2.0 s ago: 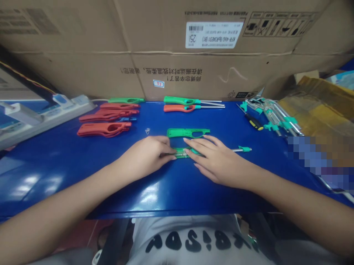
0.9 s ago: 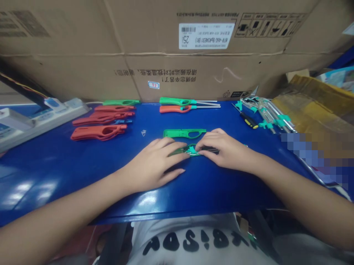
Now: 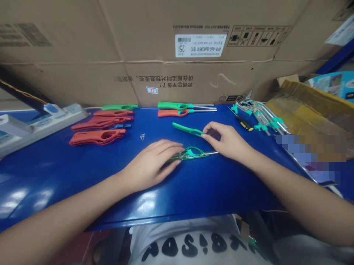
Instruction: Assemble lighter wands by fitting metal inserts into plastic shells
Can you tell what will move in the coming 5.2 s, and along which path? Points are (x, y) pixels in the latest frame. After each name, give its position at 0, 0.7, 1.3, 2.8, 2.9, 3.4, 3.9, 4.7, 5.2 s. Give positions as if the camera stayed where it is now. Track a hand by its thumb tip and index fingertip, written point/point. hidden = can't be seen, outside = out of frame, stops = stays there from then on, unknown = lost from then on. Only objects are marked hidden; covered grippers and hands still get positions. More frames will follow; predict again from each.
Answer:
green lighter wand with metal insert: (189, 154) (188, 155) (188, 156) (186, 153) (186, 151) (186, 149) (186, 160) (186, 152) (182, 143)
green plastic shell half: (189, 130) (188, 151) (188, 152) (186, 151) (185, 150) (185, 148) (185, 159) (186, 151) (181, 142)
left hand: (178, 162)/(186, 151) (174, 160)/(178, 150) (175, 162)/(178, 153) (178, 159)/(180, 155) (176, 157)/(179, 152) (179, 159)/(179, 143) (182, 169)/(178, 162) (175, 159)/(179, 152) (170, 152)/(174, 144)
right hand: (202, 137)/(204, 137) (193, 157)/(189, 146) (193, 159)/(190, 149) (192, 155)/(193, 152) (193, 153)/(195, 149) (196, 145)/(199, 148) (193, 163)/(186, 160) (195, 155)/(193, 148) (214, 137)/(211, 136)

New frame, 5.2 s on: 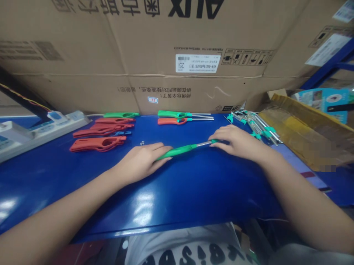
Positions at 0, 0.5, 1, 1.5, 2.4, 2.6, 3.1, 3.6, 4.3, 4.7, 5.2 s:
green lighter wand with metal insert: (181, 150) (182, 156) (181, 160) (185, 161) (187, 158) (187, 158) (186, 161) (182, 164) (184, 162) (185, 162) (190, 161)
green plastic shell half: (180, 150) (181, 155) (180, 159) (184, 160) (185, 157) (185, 157) (185, 161) (181, 164) (183, 162) (184, 162) (189, 160)
black and yellow screwdriver: (240, 133) (240, 133) (240, 133) (240, 133) (237, 131) (246, 119) (167, 130) (141, 136) (148, 133) (147, 130) (168, 122)
left hand: (170, 159)/(173, 151) (177, 164)/(174, 167) (178, 168)/(171, 174) (178, 168)/(181, 158) (169, 164)/(175, 155) (168, 165)/(175, 156) (172, 171)/(179, 162) (173, 172)/(180, 163) (174, 171)/(179, 162) (174, 171)/(179, 161) (176, 170)/(181, 159)
right hand: (212, 146)/(209, 144) (201, 157)/(195, 153) (202, 161)/(196, 160) (199, 160)/(198, 156) (238, 134)/(240, 130) (242, 121)/(244, 121) (171, 126)/(171, 126) (149, 136)/(150, 134) (158, 130)/(157, 129) (151, 129)/(151, 128) (180, 111)/(178, 114)

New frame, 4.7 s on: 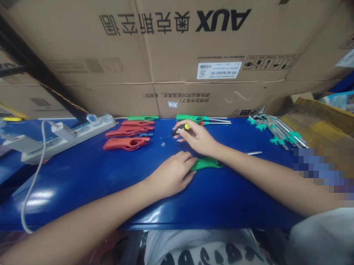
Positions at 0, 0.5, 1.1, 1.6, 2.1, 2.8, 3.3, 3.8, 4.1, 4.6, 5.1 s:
green lighter wand with metal insert: (206, 163) (211, 162) (217, 161) (217, 161) (217, 161) (217, 161) (218, 161) (212, 163) stops
green plastic shell half: (205, 163) (210, 162) (216, 161) (216, 161) (216, 161) (216, 161) (216, 161) (211, 162) stops
black and yellow screwdriver: (181, 130) (199, 123) (236, 135) (236, 137) (237, 136) (241, 134) (240, 126) (228, 146) (225, 142) stops
left hand: (195, 171)/(199, 162) (198, 170)/(201, 160) (200, 157)/(205, 158) (201, 157)/(202, 155) (203, 162)/(202, 158) (202, 161)/(200, 158) (204, 165)/(200, 164) (205, 173)/(203, 172) (203, 174)/(203, 155) (199, 171)/(201, 158) (199, 170)/(201, 158)
right hand: (177, 130)/(175, 129) (207, 114)/(203, 117) (248, 125)/(239, 129) (244, 127)/(237, 132) (245, 125)/(238, 131) (248, 124)/(245, 115) (218, 141)/(222, 100) (206, 157)/(207, 128) (207, 150)/(211, 123) stops

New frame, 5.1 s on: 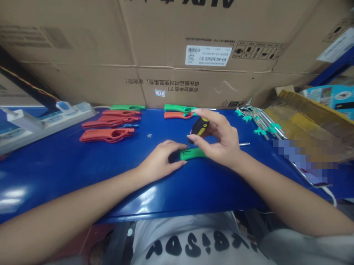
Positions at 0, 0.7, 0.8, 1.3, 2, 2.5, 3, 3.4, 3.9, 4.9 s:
black and yellow screwdriver: (199, 128) (198, 129) (197, 129) (197, 132) (196, 132) (202, 132) (193, 131) (196, 133) (205, 135) (198, 138)
left hand: (186, 161)/(188, 149) (186, 162)/(188, 149) (186, 162)/(188, 149) (186, 163)/(189, 151) (189, 168)/(194, 156) stops
right hand: (191, 140)/(194, 111) (190, 141)/(191, 112) (189, 141)/(191, 113) (188, 141)/(187, 118) (197, 131)/(185, 114) (193, 136)/(187, 118) (201, 126)/(182, 112) (193, 136)/(182, 118) (191, 139)/(192, 124) (192, 143)/(187, 129)

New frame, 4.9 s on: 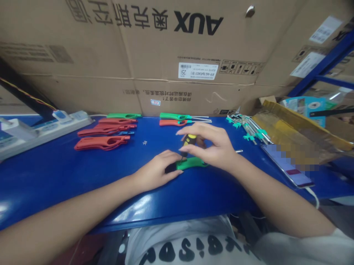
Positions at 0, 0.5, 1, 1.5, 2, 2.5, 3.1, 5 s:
green lighter wand with metal insert: (194, 163) (193, 162) (193, 163) (193, 162) (193, 163) (193, 162) (187, 159) (177, 119)
green plastic shell half: (192, 163) (192, 162) (192, 163) (192, 162) (192, 163) (191, 162) (185, 159) (176, 119)
black and yellow screwdriver: (189, 144) (188, 145) (185, 138) (185, 142) (183, 146) (182, 144) (232, 111) hidden
red plastic shell half: (104, 130) (104, 130) (104, 130) (104, 130) (104, 130) (104, 130) (104, 130) (113, 131)
red plastic shell half: (103, 132) (103, 132) (103, 132) (103, 132) (103, 132) (103, 132) (103, 132) (113, 132)
left hand: (183, 172)/(188, 162) (183, 172)/(188, 161) (183, 172)/(188, 161) (183, 172)/(187, 161) (183, 171)/(186, 163) (183, 171)/(187, 161) (172, 168)/(178, 152) (116, 131)/(113, 130)
right hand: (183, 148)/(179, 136) (186, 147)/(178, 133) (191, 135)/(175, 124) (185, 143)/(176, 131) (182, 150)/(173, 140) (186, 146)/(170, 135) (221, 118)/(219, 111) (211, 134)/(208, 134)

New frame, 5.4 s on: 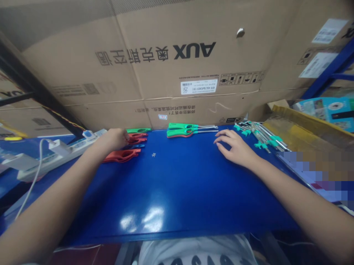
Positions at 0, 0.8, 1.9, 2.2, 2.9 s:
red plastic shell half: (127, 144) (183, 171) (196, 154) (199, 168) (196, 176)
red plastic shell half: (127, 146) (182, 174) (196, 164) (192, 161) (194, 162)
left hand: (131, 142)/(128, 140) (202, 190)/(204, 189) (185, 171)/(186, 155) (184, 169)/(186, 160) (185, 178)/(193, 167)
right hand: (218, 144)/(214, 145) (207, 181)/(205, 181) (211, 149)/(211, 153) (208, 156)/(209, 160) (208, 168)/(205, 167)

